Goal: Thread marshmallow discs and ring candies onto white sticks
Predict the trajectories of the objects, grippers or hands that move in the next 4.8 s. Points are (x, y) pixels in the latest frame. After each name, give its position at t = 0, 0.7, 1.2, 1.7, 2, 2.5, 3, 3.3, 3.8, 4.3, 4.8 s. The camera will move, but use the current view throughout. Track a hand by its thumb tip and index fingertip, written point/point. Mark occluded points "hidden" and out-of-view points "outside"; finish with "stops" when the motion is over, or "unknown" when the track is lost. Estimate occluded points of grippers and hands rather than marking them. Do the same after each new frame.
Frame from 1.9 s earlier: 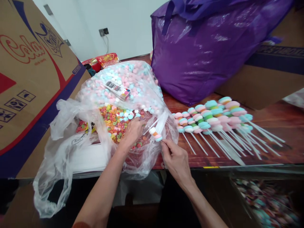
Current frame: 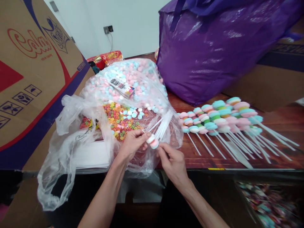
white stick with marshmallows and ring candies: (153, 142) (159, 137) (158, 137) (156, 135) (154, 136) (153, 138) (152, 139) (154, 139) (154, 139) (157, 138) (198, 124)
blue marshmallow disc: hidden hidden (142, 115) (142, 118) (142, 124) (141, 125) (142, 125) (145, 127) (147, 129) (154, 131) hidden
left hand: (151, 131)/(149, 139) (141, 112)/(142, 113) (142, 116)/(143, 115) (144, 120)/(144, 116) (146, 127)/(143, 121) (144, 128)/(142, 121) (142, 128)/(142, 122) (144, 130)/(146, 125) (146, 130)/(149, 126) (151, 134)/(154, 129) (147, 131)/(146, 125)
right hand: (158, 147)/(154, 150) (164, 143)/(160, 147) (164, 143)/(160, 146) (163, 143)/(158, 141) (162, 144)/(156, 143) (160, 145)/(155, 145) (159, 145)/(155, 147) (160, 145)/(157, 148) (161, 144)/(158, 150) (164, 144)/(160, 150) (204, 132)/(196, 132)

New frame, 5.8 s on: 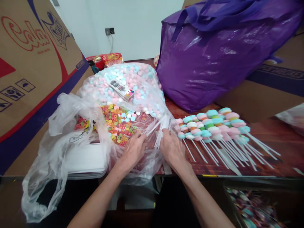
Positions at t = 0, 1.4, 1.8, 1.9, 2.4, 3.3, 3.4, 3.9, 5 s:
white stick: hidden hidden (161, 146) (162, 148) (150, 143) (150, 140) (151, 141) (150, 143) (151, 148)
blue and pink marshmallow disc: hidden hidden (141, 130) (142, 131) (141, 134) (147, 138) (148, 140) (147, 141) (149, 146)
left hand: (144, 142)/(148, 144) (133, 119)/(137, 117) (138, 132)/(145, 129) (137, 133)/(146, 130) (144, 137)/(143, 132) (137, 137)/(144, 131) (132, 132)/(138, 130) (133, 131)/(137, 131) (149, 145)/(146, 144)

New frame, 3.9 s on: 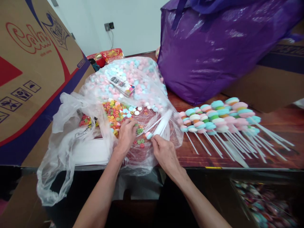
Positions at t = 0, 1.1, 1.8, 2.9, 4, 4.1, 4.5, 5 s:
blue and pink marshmallow disc: (149, 136) (150, 139) (155, 131) (152, 131) (149, 134) (149, 134) (149, 135) (149, 137)
left hand: (135, 126)/(139, 126) (149, 139)/(147, 138) (151, 122)/(153, 129) (132, 111)/(135, 111) (141, 128)/(141, 122) (141, 129)/(142, 123) (141, 132)/(147, 126) (143, 138)/(150, 131)
right hand: (154, 139)/(151, 145) (156, 142)/(151, 146) (160, 137)/(156, 141) (159, 137)/(154, 141) (155, 139)/(149, 140) stops

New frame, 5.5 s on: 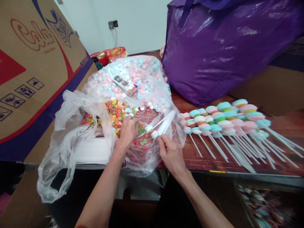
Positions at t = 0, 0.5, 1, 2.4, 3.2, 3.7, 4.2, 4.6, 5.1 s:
white stick: (157, 137) (157, 137) (157, 137) (156, 138) (154, 140) (151, 138) (157, 138) (162, 136) (161, 136)
blue and pink marshmallow disc: (155, 134) (155, 135) (154, 135) (153, 135) (151, 138) (148, 135) (155, 135) (160, 133) (159, 134)
white and blue marshmallow disc: (149, 129) (149, 129) (148, 129) (146, 130) (145, 132) (145, 130) (153, 131) (157, 127) (155, 128)
yellow-green ring candy: hidden hidden hidden (144, 128) (143, 131) (144, 128) (152, 130) (156, 126) (154, 126)
left hand: (136, 124)/(140, 123) (139, 127)/(142, 129) (140, 130)/(143, 133) (141, 123)/(143, 121) (143, 124)/(141, 121) (143, 120)/(143, 119) (152, 124)/(156, 127) (141, 114)/(144, 112) unknown
right hand: (160, 139)/(157, 143) (159, 139)/(157, 143) (159, 139)/(156, 143) (157, 140)/(154, 144) (155, 142)/(153, 148) (155, 142)/(150, 145) (159, 141)/(155, 147) (165, 138)/(162, 147) (163, 139)/(161, 147)

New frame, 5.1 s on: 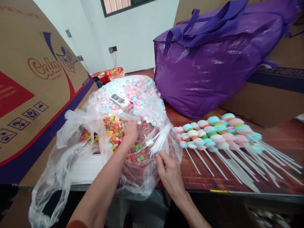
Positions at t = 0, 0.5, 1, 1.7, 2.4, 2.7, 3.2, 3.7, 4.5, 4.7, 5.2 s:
white stick: (156, 152) (155, 152) (158, 152) (158, 152) (152, 154) (152, 155) (151, 155) (153, 155) (193, 156) (216, 150) hidden
blue and pink marshmallow disc: (154, 149) (153, 150) (155, 149) (155, 149) (150, 152) (149, 152) (148, 153) (151, 152) (190, 148) (213, 143) hidden
white and blue marshmallow disc: (150, 143) (148, 143) (151, 142) (151, 142) (144, 145) (144, 145) (142, 147) (145, 147) (183, 141) hidden hidden
yellow-green ring candy: (149, 141) (147, 141) (150, 139) (150, 139) (143, 143) (142, 143) (141, 145) (143, 145) hidden hidden hidden
white marshmallow disc: hidden hidden (143, 139) (141, 139) (134, 137) (137, 137) (138, 141) (141, 142) (177, 135) hidden hidden
right hand: (158, 155)/(157, 164) (157, 155)/(155, 162) (159, 154)/(157, 162) (158, 154)/(157, 161) (154, 156)/(152, 162) (153, 157)/(151, 162) (153, 157)/(154, 168) (154, 157)/(154, 167) (196, 155)/(194, 165) (222, 149)/(219, 157) (167, 150)/(161, 146)

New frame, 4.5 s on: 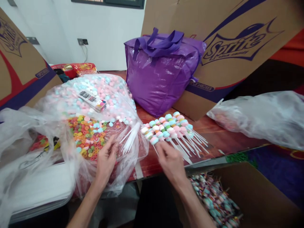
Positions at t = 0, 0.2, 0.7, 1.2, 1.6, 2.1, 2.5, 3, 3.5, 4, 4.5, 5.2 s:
white stick: (156, 146) (170, 139) hidden hidden hidden hidden hidden hidden hidden hidden hidden hidden
white stick: hidden hidden hidden hidden hidden hidden (137, 142) (138, 146) (128, 148) (122, 153) (117, 155) (123, 148)
blue and pink marshmallow disc: (154, 140) (168, 134) hidden hidden hidden hidden hidden hidden hidden hidden hidden hidden
blue marshmallow disc: hidden hidden hidden hidden hidden (113, 136) (115, 137) (116, 135) (114, 136) (110, 140) (112, 144) (121, 145)
blue marshmallow disc: hidden hidden hidden hidden hidden (113, 140) (113, 147) stops
left hand: (118, 144)/(116, 136) (117, 145)/(118, 140) (112, 139)/(116, 134) (110, 126)/(114, 125) (116, 125)/(119, 124) (113, 141)/(116, 142) (108, 140)/(112, 140) (115, 137)/(119, 138) (114, 137)/(116, 135) (111, 141)/(113, 138) (110, 146)/(114, 141) (105, 149)/(111, 145)
right hand: (157, 145)/(156, 153) (173, 138)/(172, 144) (137, 144)/(132, 142) (139, 143)/(131, 138) (140, 142)/(131, 138) (137, 141)/(135, 136) (138, 145)/(137, 148) (144, 150)/(143, 155) (137, 155)/(134, 157) (126, 158)/(120, 155) (120, 160)/(114, 156) (124, 152)/(120, 150)

